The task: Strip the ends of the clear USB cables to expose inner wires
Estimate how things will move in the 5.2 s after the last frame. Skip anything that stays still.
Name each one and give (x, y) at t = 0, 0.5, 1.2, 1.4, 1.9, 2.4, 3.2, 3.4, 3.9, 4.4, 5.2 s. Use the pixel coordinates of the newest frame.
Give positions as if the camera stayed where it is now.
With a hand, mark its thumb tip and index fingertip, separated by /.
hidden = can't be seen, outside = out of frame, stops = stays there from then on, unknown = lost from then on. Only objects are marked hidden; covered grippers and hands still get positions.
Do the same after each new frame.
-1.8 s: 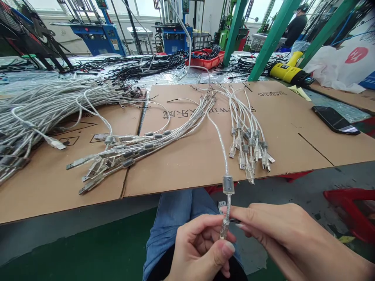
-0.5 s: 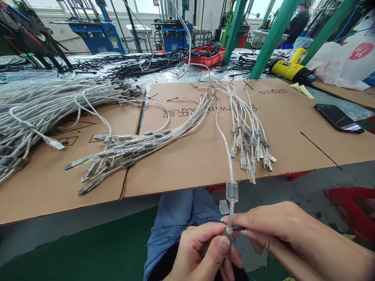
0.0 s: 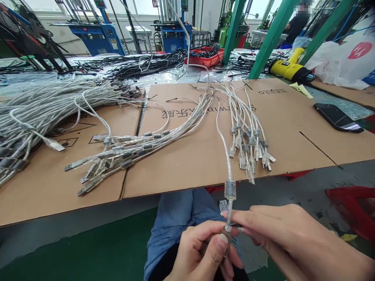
clear USB cable: (229, 164) (231, 166) (228, 164) (235, 167) (233, 163) (228, 161) (230, 162) (230, 162) (233, 162) (236, 162) (238, 165)
dark utility knife: (237, 226) (238, 230) (237, 228) (241, 236) (254, 210) (237, 225) (238, 225) (237, 224) (235, 223) (243, 234) (237, 229)
left hand: (226, 237)/(243, 236) (231, 239)/(246, 247) (220, 231)/(242, 252) (220, 228)/(241, 253) (228, 248)/(233, 232) (227, 238)/(254, 255) (230, 240)/(248, 257) (230, 237)/(245, 246) (229, 236)/(246, 250) (229, 239)/(247, 252) (220, 233)/(237, 257)
right hand: (252, 230)/(238, 251) (255, 233)/(244, 258) (252, 231)/(237, 246) (250, 236)/(235, 263) (218, 219)/(235, 232) (248, 227)/(230, 241) (257, 221)/(250, 255) (251, 222)/(245, 257) (248, 230)/(235, 254) (248, 227)/(248, 267) (252, 233)/(241, 260)

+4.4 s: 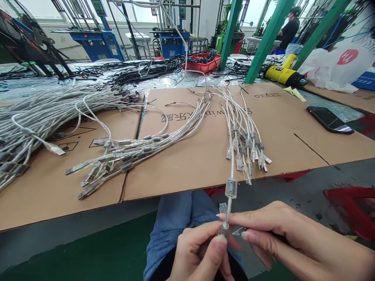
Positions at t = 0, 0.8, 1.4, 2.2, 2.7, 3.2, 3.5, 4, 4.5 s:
clear USB cable: (233, 164) (235, 167) (241, 182) (238, 178) (238, 179) (238, 180) (234, 187) (223, 179) (218, 188)
dark utility knife: (240, 232) (235, 228) (258, 202) hidden hidden hidden hidden (246, 222) (224, 234)
left hand: (227, 237)/(244, 250) (218, 232)/(235, 256) unknown
right hand: (244, 225)/(245, 264) (249, 231)/(238, 257) (227, 207)/(225, 214) (232, 223)/(218, 239) unknown

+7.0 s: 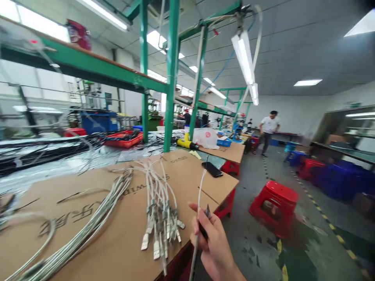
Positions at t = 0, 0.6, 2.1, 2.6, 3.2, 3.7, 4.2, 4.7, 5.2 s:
dark utility knife: (204, 222) outside outside outside outside outside outside outside outside
right hand: (197, 206)/(187, 209) outside outside outside outside outside outside outside outside

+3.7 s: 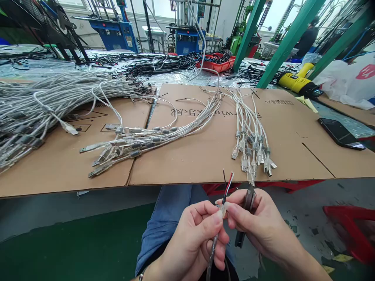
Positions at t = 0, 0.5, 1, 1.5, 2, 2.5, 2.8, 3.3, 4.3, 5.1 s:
clear USB cable: (211, 261) (213, 261) (213, 261) (213, 261) (215, 261) (215, 262) (215, 262) (219, 264) (225, 260) (219, 252)
dark utility knife: (246, 216) (245, 217) (243, 215) (242, 217) (241, 218) (242, 218) (242, 216) (244, 223) (260, 216) (251, 216)
left hand: (224, 211)/(220, 220) (224, 210)/(220, 218) (220, 209)/(218, 218) (220, 212)/(216, 219) (222, 209)/(216, 220) (223, 210)/(218, 221) (221, 209)/(219, 220) (223, 223)/(219, 223) (233, 211)/(237, 223) (228, 207)/(228, 218)
right hand: (223, 213)/(224, 208) (225, 206)/(223, 207) (222, 207)/(220, 211) (222, 206)/(217, 208) (223, 205)/(222, 220) (223, 206)/(224, 224) (222, 205)/(220, 211) (222, 221)/(219, 215) (236, 209)/(233, 210) (235, 204)/(231, 204)

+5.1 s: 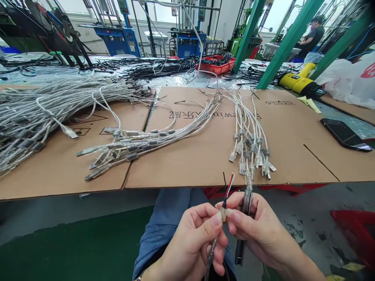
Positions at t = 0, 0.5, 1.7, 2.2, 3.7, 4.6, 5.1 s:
clear USB cable: (210, 261) (202, 260) (206, 242) (214, 236) (215, 229) stops
dark utility knife: (244, 223) (239, 225) (224, 223) (232, 224) (231, 235) (232, 238) (228, 237)
left hand: (221, 213)/(222, 225) (218, 211)/(218, 226) (210, 211)/(210, 230) (217, 214)/(218, 235) (225, 232)/(212, 234) (217, 229)/(212, 241) (215, 228)/(210, 240)
right hand: (227, 210)/(225, 210) (224, 212)/(220, 212) (227, 226)/(212, 209) (216, 201)/(228, 223) (225, 240)/(221, 265) (226, 246)/(217, 257) (221, 244)/(214, 266)

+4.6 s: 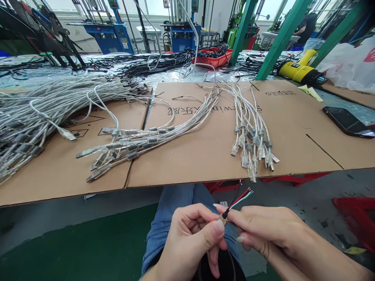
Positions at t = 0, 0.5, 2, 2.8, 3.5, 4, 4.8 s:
clear USB cable: (221, 222) (222, 224) (226, 233) (222, 233) (209, 253) (230, 222) (217, 196)
dark utility knife: (239, 230) (235, 229) (241, 234) (243, 235) (272, 225) (265, 211) (255, 187)
left hand: (223, 222)/(218, 234) (221, 222)/(216, 234) (222, 222)/(221, 239) (221, 221)/(230, 245) (210, 215)/(227, 209) (195, 216)/(198, 210) (207, 244)/(212, 249)
right hand: (233, 239)/(224, 251) (228, 237)/(222, 259) (236, 241)/(226, 265) (237, 242)/(226, 267) (238, 221)/(227, 207) unknown

